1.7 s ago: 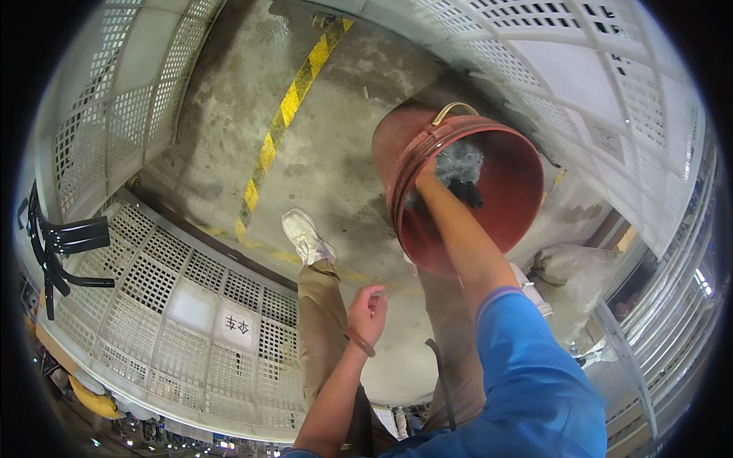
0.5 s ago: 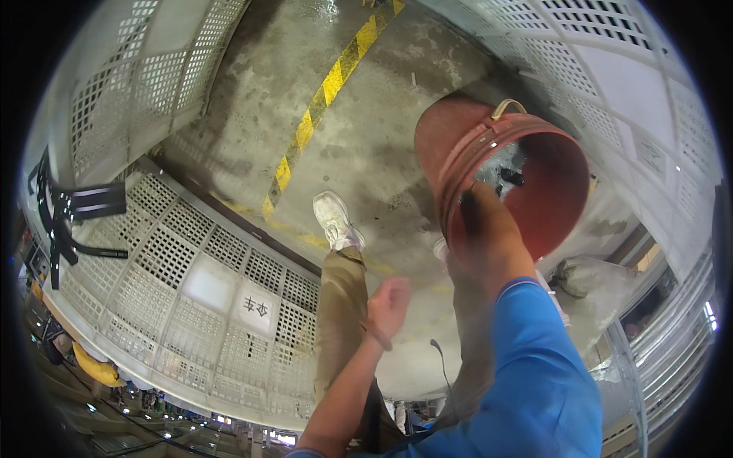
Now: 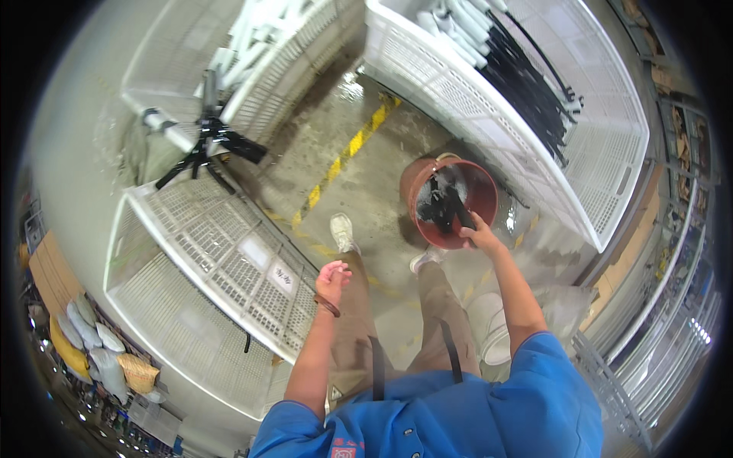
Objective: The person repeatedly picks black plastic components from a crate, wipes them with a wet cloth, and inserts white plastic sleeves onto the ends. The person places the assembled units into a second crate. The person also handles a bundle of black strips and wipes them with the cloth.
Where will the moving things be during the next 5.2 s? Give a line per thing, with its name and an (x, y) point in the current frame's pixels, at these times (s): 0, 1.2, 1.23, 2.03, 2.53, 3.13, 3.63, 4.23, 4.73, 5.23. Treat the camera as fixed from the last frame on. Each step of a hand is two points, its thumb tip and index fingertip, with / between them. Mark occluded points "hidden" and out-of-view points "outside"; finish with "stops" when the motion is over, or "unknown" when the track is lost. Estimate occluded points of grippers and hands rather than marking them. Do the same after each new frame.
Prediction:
black foam grip: (460, 212) (519, 246) (521, 245) (539, 268) (474, 223) (437, 206) (536, 216) (664, 279) (661, 341) (642, 419)
curved black metal tube: (213, 124) (204, 99) (204, 96) hidden (413, 181) (381, 141) (526, 138) hidden hidden hidden
left hand: (342, 269)/(341, 264) (214, 145)/(224, 148) (214, 140)/(223, 145) unknown
right hand: (462, 230)/(466, 212) (516, 251)/(517, 252) (516, 250)/(517, 251) (609, 230)/(616, 223) (456, 247)/(459, 243) (419, 212)/(435, 216) (520, 218)/(534, 207) (635, 263)/(684, 224) (609, 386)/(670, 275) outside/(583, 425)

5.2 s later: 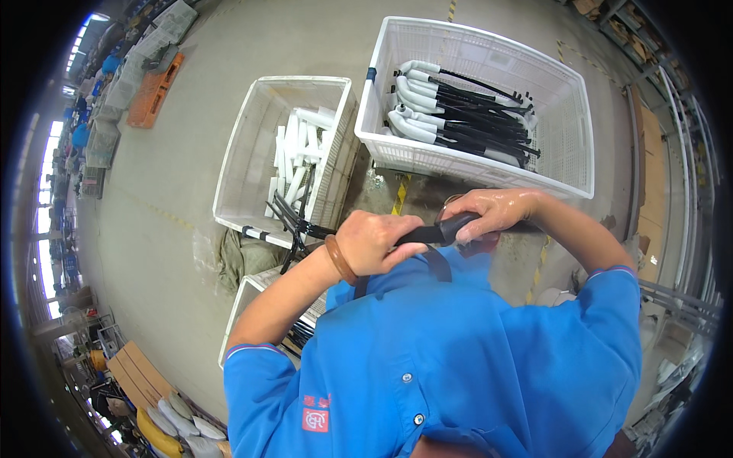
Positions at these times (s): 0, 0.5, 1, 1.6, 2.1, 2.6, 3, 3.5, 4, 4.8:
black foam grip: (490, 226) (488, 224) (482, 185) (535, 151) (427, 125) (232, 127) (196, 120) (174, 136) (234, 152) (250, 162)
curved black metal tube: (412, 236) (406, 226) (394, 211) (387, 211) (367, 222) (231, 216) (235, 208) (225, 206) (276, 204) (265, 224)
left hand: (417, 250)/(419, 229) (429, 250)/(406, 207) (428, 222)/(419, 160) (393, 258)/(396, 227) (389, 244)/(378, 244) (243, 227)/(245, 232) (250, 215)/(248, 221) (241, 194)/(244, 202) (284, 176)/(287, 194) (271, 206)/(274, 212)
right hand: (459, 239)/(455, 239) (447, 244)/(458, 228) (417, 213)/(421, 191) (498, 152)/(502, 136) (393, 147)/(382, 137) (255, 112)/(239, 101) (209, 99)/(219, 99) (188, 128)/(178, 120) (232, 149)/(223, 151) (263, 188)/(260, 188)

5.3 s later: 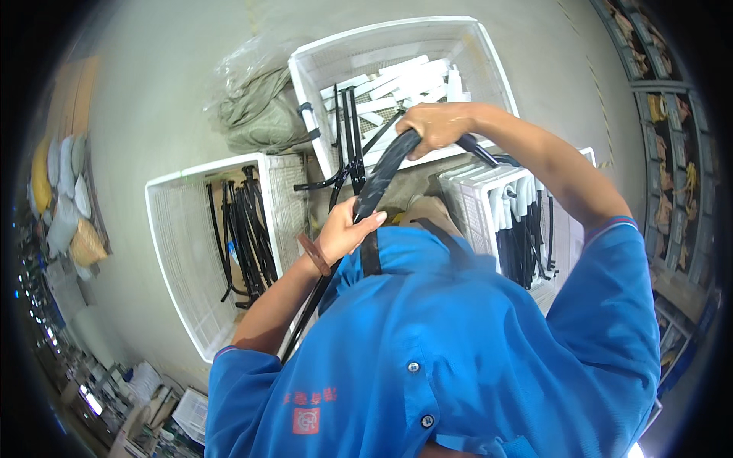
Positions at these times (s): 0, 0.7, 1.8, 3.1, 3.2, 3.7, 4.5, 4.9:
black foam grip: (401, 147) (304, 186) (341, 124) (610, 97) (664, 121) hidden hidden hidden
curved black metal tube: (332, 263) (326, 231) (335, 175) (579, 164) (629, 171) (540, 278) hidden hidden
white foam sleeve: hidden (420, 112) (409, 78) hidden hidden (556, 215) hidden hidden
left hand: (385, 214)/(373, 218) (315, 215)/(323, 226) (356, 163)/(344, 163) (676, 99)/(608, 37) unknown
right hand: (414, 160)/(414, 147) (420, 133)/(431, 123) (387, 61)/(377, 68) (479, 180)/(520, 105) (527, 166)/(547, 114) (536, 287)/(537, 296) (385, 167)/(385, 157) (361, 168)/(363, 165)

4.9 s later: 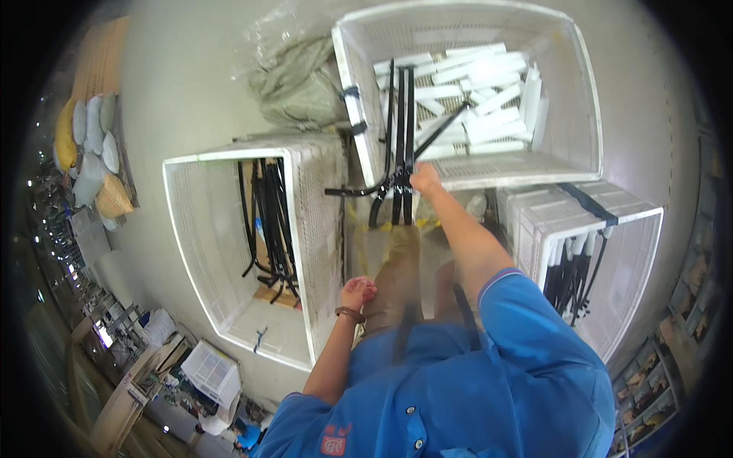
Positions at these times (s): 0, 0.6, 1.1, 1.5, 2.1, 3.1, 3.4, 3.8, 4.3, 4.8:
curved black metal tube: (410, 137) (473, 139) (531, 394) (493, 295) (443, 248) (514, 408) (504, 427) (502, 432) (485, 440) (469, 446)
black foam grip: hidden hidden hidden (482, 325) (445, 282) (497, 416) (499, 423) (493, 431) (477, 441) (459, 454)
left hand: (364, 278)/(365, 277) (367, 229)/(366, 223) (511, 410)/(542, 410) (484, 303)/(487, 293) (480, 293)/(464, 269) (506, 419)/(516, 408) (495, 437)/(508, 426) (492, 440)/(505, 428) (477, 443)/(487, 434) (461, 444)/(472, 440)
right hand: (411, 174)/(415, 169) (483, 207)/(493, 215) (515, 423)/(531, 425) (477, 339)/(483, 339) (449, 292)/(458, 292) (491, 418)/(502, 422) (494, 425)/(506, 429) (490, 428)/(506, 436) (475, 446)/(486, 434) (473, 452)/(458, 449)

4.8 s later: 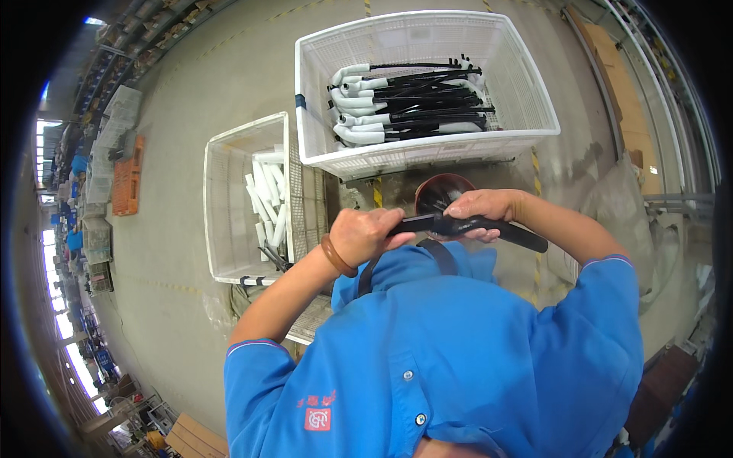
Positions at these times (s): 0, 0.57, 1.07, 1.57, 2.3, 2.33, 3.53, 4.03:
curved black metal tube: (407, 224) (399, 227) (408, 223) (376, 197) (398, 228) (399, 238) (235, 285) (246, 301)
black foam grip: (489, 228) (488, 213) (473, 219) (446, 177) (472, 122) (460, 138) (224, 215) (220, 262)
left hand: (410, 237)/(392, 223) (400, 241)/(383, 225) (417, 244)/(391, 220) (404, 220)/(381, 178) (416, 273)/(413, 260) (415, 273)/(412, 263) (238, 280)/(245, 283) (241, 278)/(245, 285)
right hand: (449, 211)/(458, 235) (442, 235)/(443, 214) (441, 238)/(443, 219) (398, 210)/(397, 183) (433, 142)/(431, 124) (424, 159)/(421, 145) (241, 252)/(232, 251) (215, 217)/(205, 218)

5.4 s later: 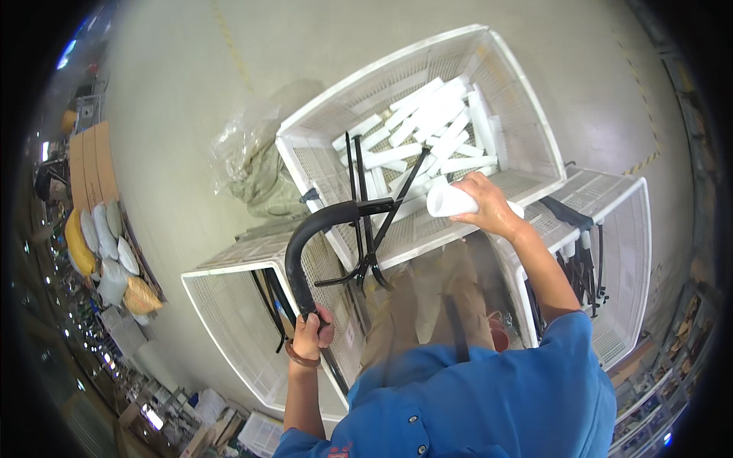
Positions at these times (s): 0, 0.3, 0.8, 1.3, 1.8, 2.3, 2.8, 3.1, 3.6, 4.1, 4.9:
curved black metal tube: (315, 326) (303, 342) (350, 371) (399, 422) (419, 435) (631, 398) (572, 332) hidden hidden hidden hidden
black foam grip: (302, 232) (291, 247) (385, 318) (432, 392) (552, 427) hidden hidden hidden hidden hidden hidden
white foam sleeve: (467, 203) (493, 246) (477, 325) (532, 338) (527, 387) hidden (581, 254) hidden hidden hidden hidden
curved black metal tube: (363, 195) (363, 195) (363, 195) (363, 195) (363, 195) (363, 195) (363, 195) (363, 195) (373, 219) (413, 243) (460, 310)
left hand: (312, 312)/(326, 321) (302, 329)/(316, 334) (375, 367)/(368, 365) (436, 416)/(422, 414) (454, 431)/(448, 410) unknown
right hand: (454, 220)/(451, 186) (466, 255)/(468, 220) (452, 320)/(442, 305) (554, 359)/(557, 339) (479, 397)/(481, 402) (579, 390)/(605, 354) (568, 335)/(574, 330) (571, 281)/(578, 272) (386, 275)/(391, 268) (448, 324)/(468, 319) (496, 367)/(507, 364)

